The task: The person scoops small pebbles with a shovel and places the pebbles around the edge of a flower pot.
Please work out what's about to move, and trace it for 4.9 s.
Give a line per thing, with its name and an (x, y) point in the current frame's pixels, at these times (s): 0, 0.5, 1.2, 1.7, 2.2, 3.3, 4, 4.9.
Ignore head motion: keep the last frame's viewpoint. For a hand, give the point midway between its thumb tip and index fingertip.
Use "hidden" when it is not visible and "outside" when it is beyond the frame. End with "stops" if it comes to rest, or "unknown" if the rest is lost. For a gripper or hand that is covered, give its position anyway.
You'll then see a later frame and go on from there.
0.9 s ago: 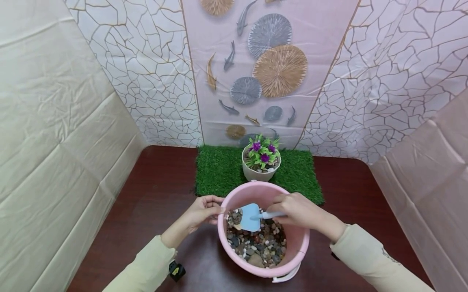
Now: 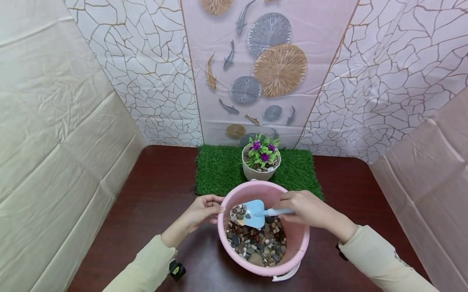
light blue hand shovel: (259, 213) (262, 210) (268, 201) (271, 197) (280, 189) (294, 174) (292, 176) (284, 175)
right hand: (282, 212) (288, 208) (294, 201) (295, 198) (304, 191) (314, 178) (310, 178) (300, 177)

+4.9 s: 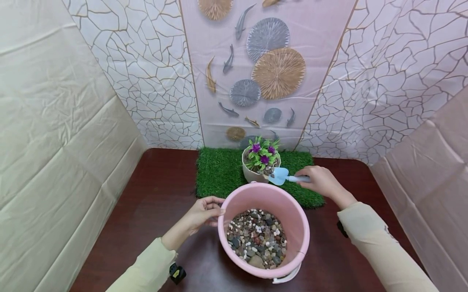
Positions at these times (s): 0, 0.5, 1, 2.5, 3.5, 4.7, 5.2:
light blue hand shovel: (284, 177) (279, 174) (275, 171) (271, 167) (278, 167) (286, 174) (288, 169)
right hand: (300, 179) (294, 176) (288, 174) (282, 167) (291, 169) (302, 175) (306, 171)

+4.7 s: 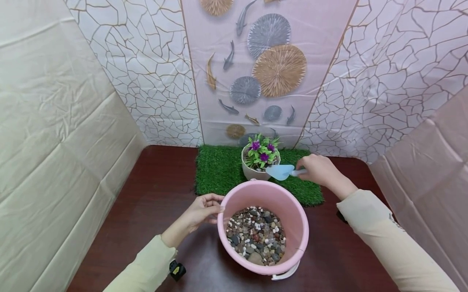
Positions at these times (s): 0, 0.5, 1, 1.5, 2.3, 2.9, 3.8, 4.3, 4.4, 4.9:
light blue hand shovel: (286, 172) (287, 167) (292, 170) (297, 174) (277, 193) (265, 215) (254, 228) (256, 224) (259, 224) (253, 227)
right hand: (302, 173) (306, 169) (310, 174) (315, 179) (300, 196) (289, 214) (278, 222) (275, 219) (277, 219) (273, 224)

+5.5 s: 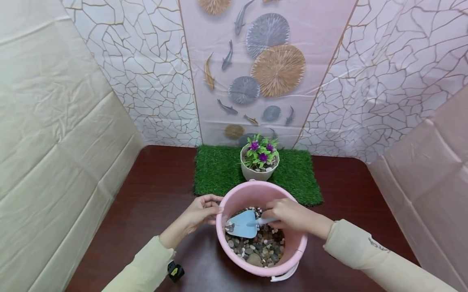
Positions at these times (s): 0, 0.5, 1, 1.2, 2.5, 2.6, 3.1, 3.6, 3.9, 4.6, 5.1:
light blue hand shovel: (250, 224) (253, 219) (261, 209) (268, 198) (294, 175) (295, 174) (297, 164) (295, 156) (296, 155) (299, 153) (287, 184)
right hand: (270, 222) (274, 216) (285, 207) (292, 198) (314, 178) (315, 177) (315, 168) (310, 159) (311, 159) (316, 159) (308, 186)

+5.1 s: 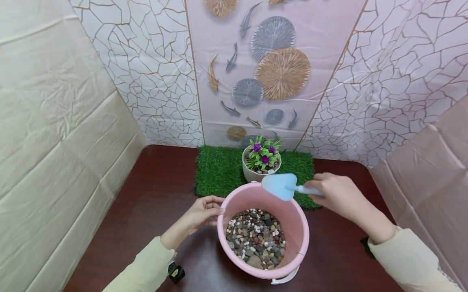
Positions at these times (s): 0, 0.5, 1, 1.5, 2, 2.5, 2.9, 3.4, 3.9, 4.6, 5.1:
light blue hand shovel: (289, 187) (274, 213) (265, 233) (256, 235) (253, 235) (254, 231) (254, 227) (257, 219) (262, 213) (265, 191) (262, 181)
right hand: (311, 190) (295, 214) (281, 230) (276, 230) (272, 230) (272, 228) (274, 225) (280, 217) (285, 211) (285, 194) (280, 185)

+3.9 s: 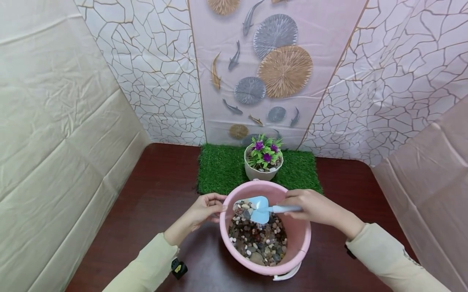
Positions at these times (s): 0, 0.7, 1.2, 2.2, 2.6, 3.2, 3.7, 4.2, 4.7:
light blue hand shovel: (264, 210) (267, 188) (264, 178) (254, 169) (259, 171) (263, 169) (259, 163) (267, 168) (272, 174)
right hand: (287, 208) (288, 190) (282, 182) (267, 174) (272, 176) (276, 173) (271, 167) (279, 173) (286, 179)

